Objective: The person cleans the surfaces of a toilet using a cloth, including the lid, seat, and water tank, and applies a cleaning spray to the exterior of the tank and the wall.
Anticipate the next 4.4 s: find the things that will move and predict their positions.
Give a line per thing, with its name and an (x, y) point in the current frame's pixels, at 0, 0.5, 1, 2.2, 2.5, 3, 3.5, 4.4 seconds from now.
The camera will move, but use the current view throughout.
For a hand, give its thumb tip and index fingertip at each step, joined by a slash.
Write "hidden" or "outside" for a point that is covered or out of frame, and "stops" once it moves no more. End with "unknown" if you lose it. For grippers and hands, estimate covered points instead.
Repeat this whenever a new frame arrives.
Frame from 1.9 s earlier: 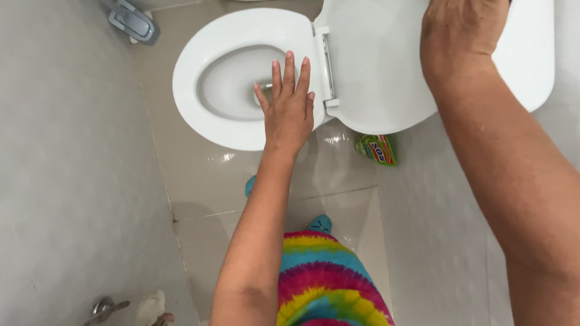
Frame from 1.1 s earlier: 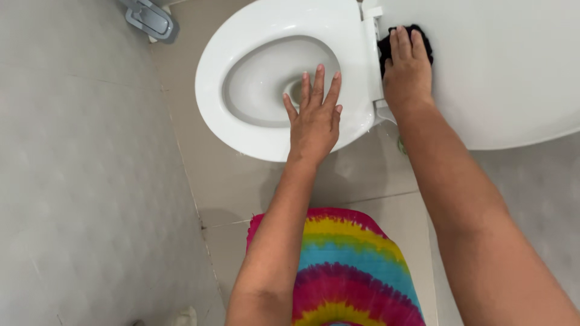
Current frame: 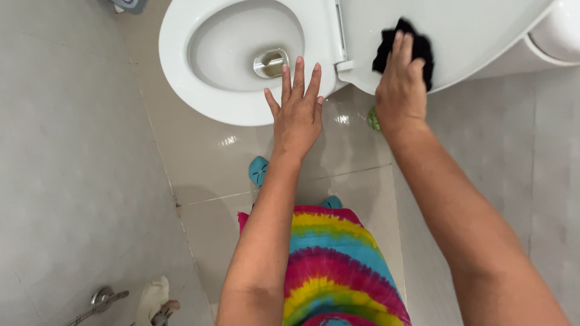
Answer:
black cloth: (403, 54) (378, 73) (482, 33) outside outside outside outside outside
white toilet lid: (435, 23) (435, 23) (435, 23) (435, 23) (435, 23) (435, 23) (453, 15) (434, 44)
left hand: (318, 98)/(320, 66) (318, 100)/(320, 69) (336, 102)/(342, 56) (478, 68)/outside (558, 52)/outside outside outside outside
right hand: (392, 80)/(398, 46) (371, 99)/(373, 82) (462, 74)/(467, 41) outside outside outside outside outside

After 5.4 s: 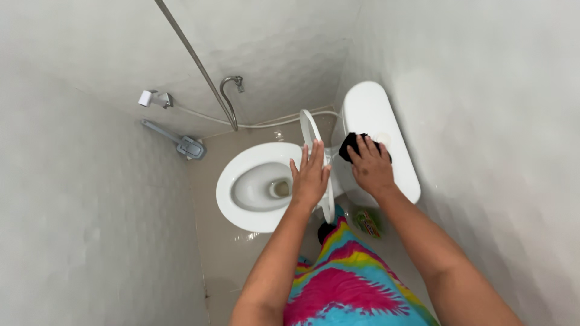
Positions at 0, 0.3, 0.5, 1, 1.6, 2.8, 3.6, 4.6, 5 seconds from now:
black cloth: (356, 147) (344, 104) (356, 88) (385, 124) (385, 173) (379, 137) (372, 148) (379, 135) (381, 157)
white toilet lid: (317, 166) (320, 158) (320, 154) (325, 159) (329, 159) (336, 158) (340, 163) stops
left hand: (329, 166)/(321, 142) (333, 169)/(327, 144) (337, 170)/(332, 146) (342, 164)/(336, 141) (346, 155)/(339, 129) (361, 167)/(354, 140) (342, 186)/(338, 163) (339, 177)/(335, 157) (339, 180)/(335, 159)
right hand: (354, 165)/(350, 146) (345, 122)/(343, 104) (354, 103)/(355, 85) (380, 138)/(388, 120) (381, 192)/(384, 171) (375, 154)/(380, 132) (364, 169)/(360, 151) (374, 147)/(379, 129) (382, 176)/(379, 155)

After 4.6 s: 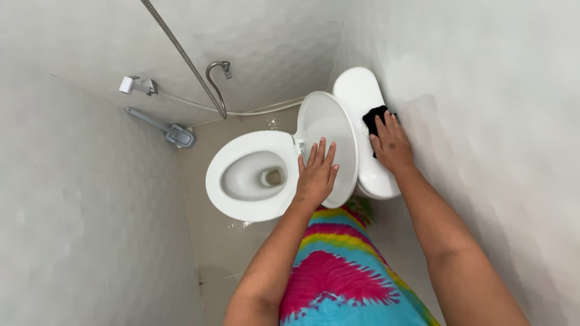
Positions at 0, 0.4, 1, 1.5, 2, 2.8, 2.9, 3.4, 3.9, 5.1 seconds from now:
black cloth: (378, 121) (380, 144) (374, 129) (364, 111) (370, 120) (361, 122) (360, 123) (356, 108) (357, 126) (350, 116)
left hand: (337, 165)/(333, 145) (337, 169)/(333, 147) (333, 169)/(331, 147) (334, 167)/(332, 145) (332, 167)/(328, 144) (329, 165)/(324, 145) (327, 165)/(322, 146) (325, 169)/(320, 150) (322, 159)/(319, 141) (321, 166)/(318, 148)
right hand: (373, 135)/(378, 116) (381, 163)/(377, 142) (371, 151)/(362, 132) (359, 131)/(364, 114) (365, 138)/(372, 121) (357, 140)/(359, 122) (357, 140)/(360, 123) (352, 119)/(353, 103) (353, 145)/(348, 128) (346, 134)/(340, 118)

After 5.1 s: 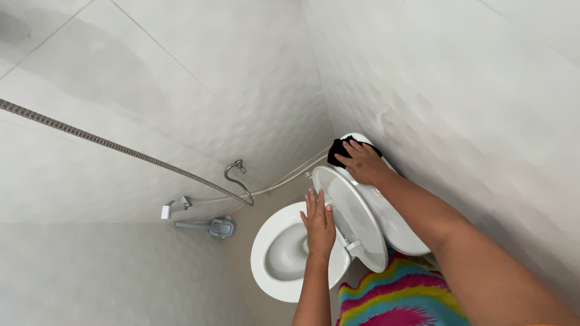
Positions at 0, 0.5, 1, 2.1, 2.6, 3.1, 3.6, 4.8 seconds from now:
black cloth: (345, 151) (358, 150) (385, 178) (388, 173) (380, 152) (386, 185) (368, 157) (386, 179)
left hand: (328, 206)/(321, 190) (330, 211)/(324, 195) (333, 214)/(327, 199) (348, 208)/(337, 195) (345, 205)/(335, 191) (350, 204)/(340, 191) (355, 206)/(345, 191) (354, 207)/(350, 194)
right hand: (347, 169)/(336, 155) (363, 161)/(357, 148) (388, 196)/(385, 176) (389, 192)/(383, 171) (380, 170)/(377, 150) (390, 206)/(378, 187) (372, 175)/(364, 155) (385, 202)/(382, 169)

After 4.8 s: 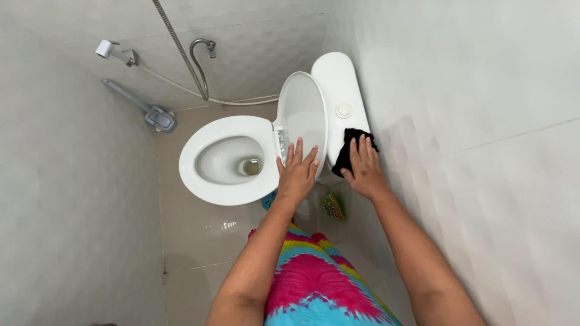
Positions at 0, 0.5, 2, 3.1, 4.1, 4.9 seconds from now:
black cloth: (353, 149) (348, 126) (353, 145) (353, 137) (354, 138) (330, 85)
left hand: (317, 161)/(318, 148) (310, 159)/(311, 146) (312, 161)/(311, 147) (306, 161)/(305, 147) (304, 160)/(301, 146) (345, 149)/(323, 107)
right hand: (342, 170)/(354, 139) (335, 137)/(356, 113) (338, 160)/(354, 135) (338, 151)/(355, 126) (350, 138)/(355, 124) (320, 97)/(320, 82)

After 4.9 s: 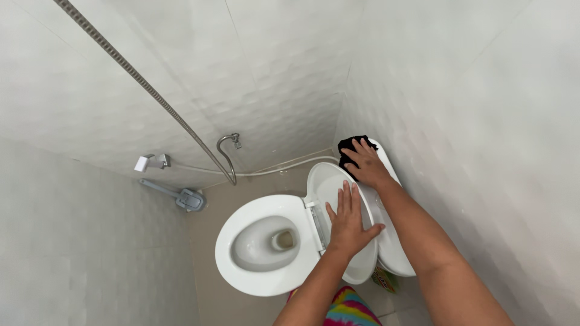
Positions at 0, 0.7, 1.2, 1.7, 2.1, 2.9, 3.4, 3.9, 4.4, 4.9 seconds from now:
black cloth: (354, 152) (370, 222) (378, 234) (375, 188) (361, 157) (381, 238) (382, 223) (378, 167) (374, 168) (393, 207)
white toilet lid: (342, 222) (341, 246) (338, 257) (354, 256) (346, 231) (353, 246) (352, 252) stops
left hand: (383, 228)/(351, 185) (350, 234)/(345, 207) (341, 238)/(336, 209) (372, 257)/(365, 225) (370, 258)/(364, 225) (356, 227)/(352, 201) (349, 238)/(340, 211) (334, 226)/(327, 205) (334, 235)/(331, 215) (342, 257)/(334, 236)
right hand: (346, 166)/(343, 150) (358, 242)/(355, 220) (369, 247)/(376, 222) (368, 194)/(375, 175) (348, 166)/(351, 147) (370, 257)/(373, 230) (373, 230)/(382, 208) (363, 174)/(374, 153) (369, 172)/(379, 154) (388, 214)/(395, 192)

